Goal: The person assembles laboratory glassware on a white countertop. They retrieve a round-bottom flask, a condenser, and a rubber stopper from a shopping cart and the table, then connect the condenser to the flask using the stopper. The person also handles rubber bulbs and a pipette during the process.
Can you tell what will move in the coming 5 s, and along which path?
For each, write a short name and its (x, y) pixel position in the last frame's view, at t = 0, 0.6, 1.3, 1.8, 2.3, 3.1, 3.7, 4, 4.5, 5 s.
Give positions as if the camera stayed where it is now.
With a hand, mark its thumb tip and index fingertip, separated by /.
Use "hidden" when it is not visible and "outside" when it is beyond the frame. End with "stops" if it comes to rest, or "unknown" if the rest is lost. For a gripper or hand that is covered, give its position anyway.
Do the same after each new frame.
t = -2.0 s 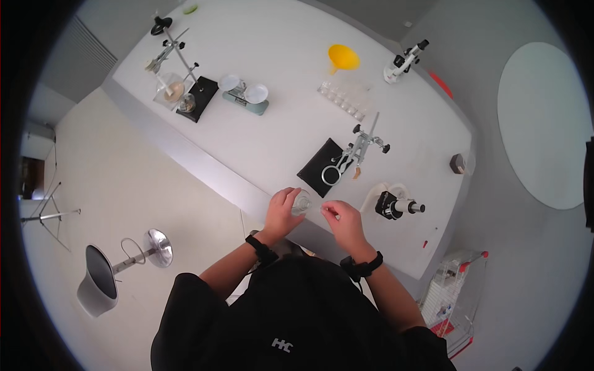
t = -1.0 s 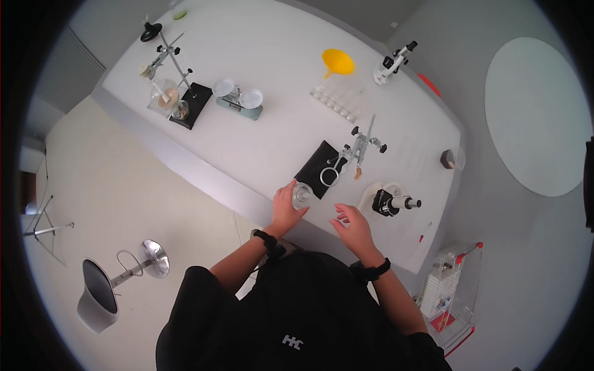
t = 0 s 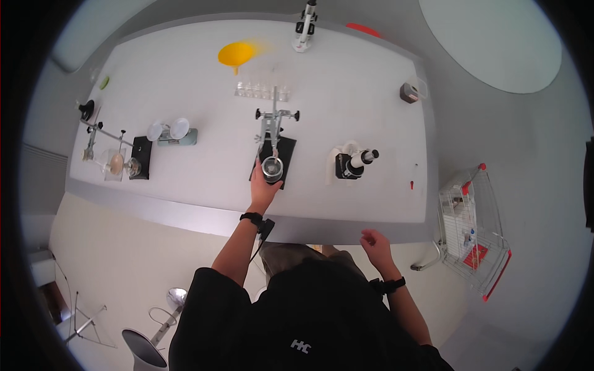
clear glass beaker: hidden hidden hidden hidden hidden hidden (496, 203) (493, 205) (383, 237) (198, 214)
left hand: (279, 182)/(258, 159) (304, 234)/(297, 222) (361, 227)/(343, 212) (353, 231)/(332, 216) (361, 255)/(349, 256) (408, 306)/(403, 310) (391, 306)/(385, 308) (366, 317)/(363, 318) (350, 332)/(350, 332) (314, 327)/(314, 326)
right hand: (362, 239)/(364, 232) (404, 251)/(405, 247) (423, 281)/(422, 279) (466, 254)/(462, 260) (479, 249)/(478, 247) (463, 223)/(461, 223) (495, 209)/(493, 209) (491, 212)/(487, 213) (397, 247)/(394, 251) (213, 227)/(214, 232)

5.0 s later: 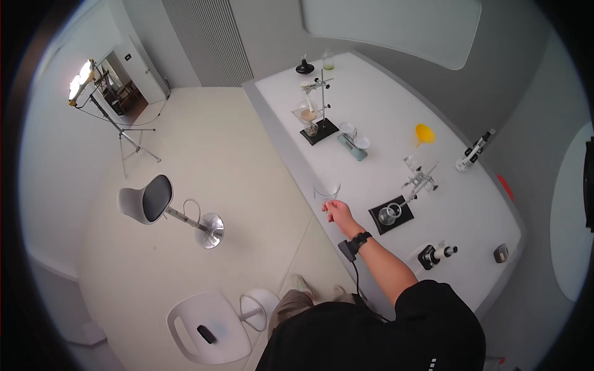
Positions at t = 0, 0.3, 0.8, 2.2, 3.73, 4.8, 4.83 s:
clear glass beaker: (327, 188) (321, 160) (329, 148) (318, 155) (293, 83) stops
retort stand with clamped side-arm flask: (313, 114) (313, 114) (313, 114) (317, 115) (300, 101) stops
left hand: (270, 340)/(269, 340) (256, 306)/(256, 307) (224, 196)/(225, 198) (326, 134)/(325, 136) (289, 122)/(293, 119) (288, 120)/(299, 116) (288, 120)/(299, 116)
right hand: (327, 203)/(324, 207) (319, 173)/(316, 176) (325, 165)/(322, 167) (306, 171)/(305, 176) (295, 105)/(309, 103) (296, 92)/(298, 89) (297, 91)/(298, 88)

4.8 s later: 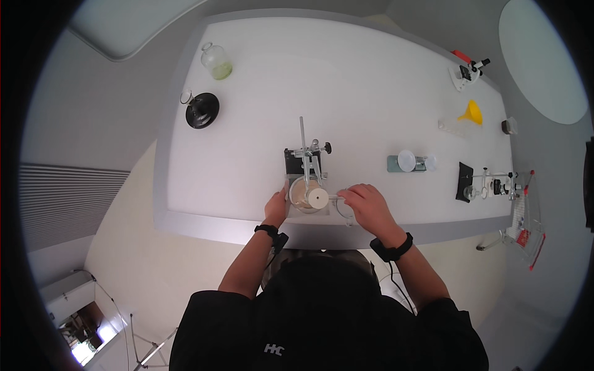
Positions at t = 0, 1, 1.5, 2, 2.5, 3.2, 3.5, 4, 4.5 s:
clear glass beaker: (347, 206) (343, 197) (345, 189) (345, 189) (345, 189) hidden hidden hidden hidden
left hand: (284, 200)/(287, 181) (285, 200)/(281, 195) (285, 200)/(283, 191) (288, 202)/(285, 192) (283, 214)/(279, 214) (418, 239)/(426, 231) (450, 243)/(454, 238) (496, 232)/(500, 225) (487, 235)/(493, 217)
right hand: (349, 202)/(345, 195) (351, 202)/(352, 193) (356, 189)/(347, 191) (358, 184)/(348, 187) (406, 249)/(406, 251) (412, 300)/(411, 298) (413, 307)/(413, 306) (440, 300)/(436, 300) (470, 298)/(469, 299)

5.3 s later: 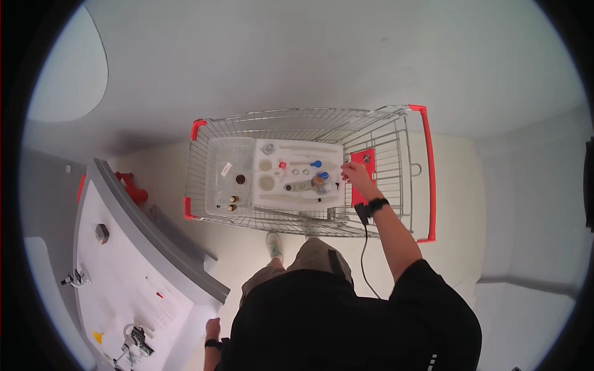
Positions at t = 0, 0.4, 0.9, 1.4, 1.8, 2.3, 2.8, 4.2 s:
glass pipette with blue bulb: (304, 163) (304, 163) (305, 162) (310, 171) (309, 170) (309, 157) (240, 229) (168, 349)
glass pipette with blue bulb: (310, 175) (310, 175) (310, 175) (310, 175) (309, 178) (307, 166) (233, 243) outside
left hand: (220, 320)/(219, 323) (260, 352)/(264, 355) (275, 349)/(277, 352) (275, 343)/(275, 345) (278, 344)/(282, 346) (278, 332)/(280, 335) (279, 258)/(275, 244) outside
right hand: (343, 170)/(340, 169) (319, 166)/(318, 165) (321, 173)/(320, 167) (324, 182)/(325, 177) (327, 181)/(325, 178) (334, 165)/(325, 164) (294, 258)/(280, 253) (197, 331)/(194, 325)

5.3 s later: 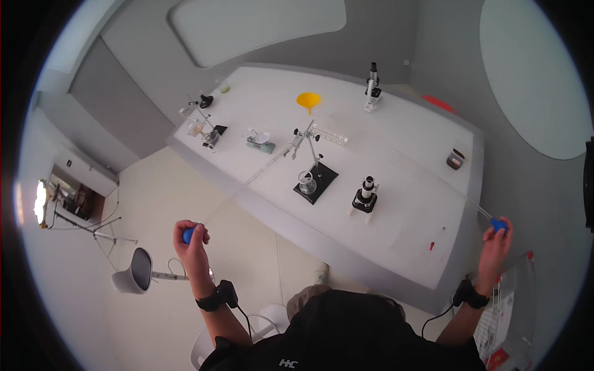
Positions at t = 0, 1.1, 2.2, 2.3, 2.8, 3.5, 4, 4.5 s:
glass pipette with blue bulb: (455, 192) (407, 206) (340, 89) (337, 90) (327, 90) (322, 93) (322, 104) (325, 102)
glass pipette with blue bulb: (237, 191) (219, 163) (289, 89) (290, 90) (296, 95) (310, 102) stops
left hand: (199, 225)/(194, 226) (179, 172)/(176, 173) (278, 82)/(273, 81) (281, 83)/(276, 82) (293, 88)/(288, 87) (309, 99)/(306, 94) (314, 104)/(312, 92) (265, 166)/(266, 168)
right hand: (505, 228)/(502, 216) (452, 230)/(454, 221) (354, 86)/(362, 82) (352, 86)/(361, 82) (334, 85)/(343, 81) (323, 88)/(332, 83) (323, 100)/(332, 94) (405, 181)/(408, 179)

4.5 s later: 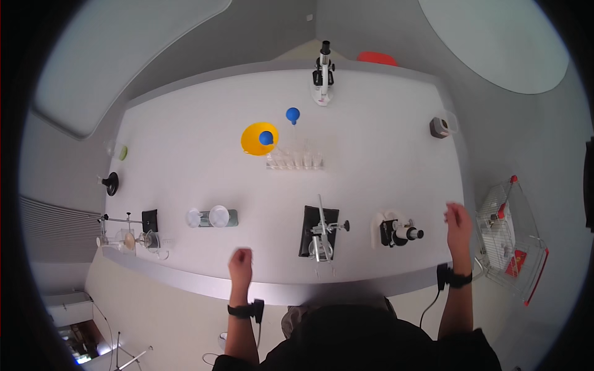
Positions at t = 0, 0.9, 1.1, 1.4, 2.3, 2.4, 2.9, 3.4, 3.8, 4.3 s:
clear glass condenser: hidden hidden hidden hidden (512, 230) (512, 230) (509, 228) (510, 229) (518, 227) (528, 228)
left hand: (252, 253)/(252, 252) (398, 283)/(397, 275) (433, 270)/(435, 261) (462, 253)/(463, 248) (492, 215)/(493, 209) stops
right hand: (446, 211)/(446, 206) (419, 335)/(417, 337) (407, 344)/(405, 346) (428, 342)/(428, 343) (512, 246)/(511, 245) (509, 242)/(509, 241) (506, 239)/(507, 239) (507, 242)/(508, 240) (516, 239)/(516, 237) (527, 239)/(527, 239)

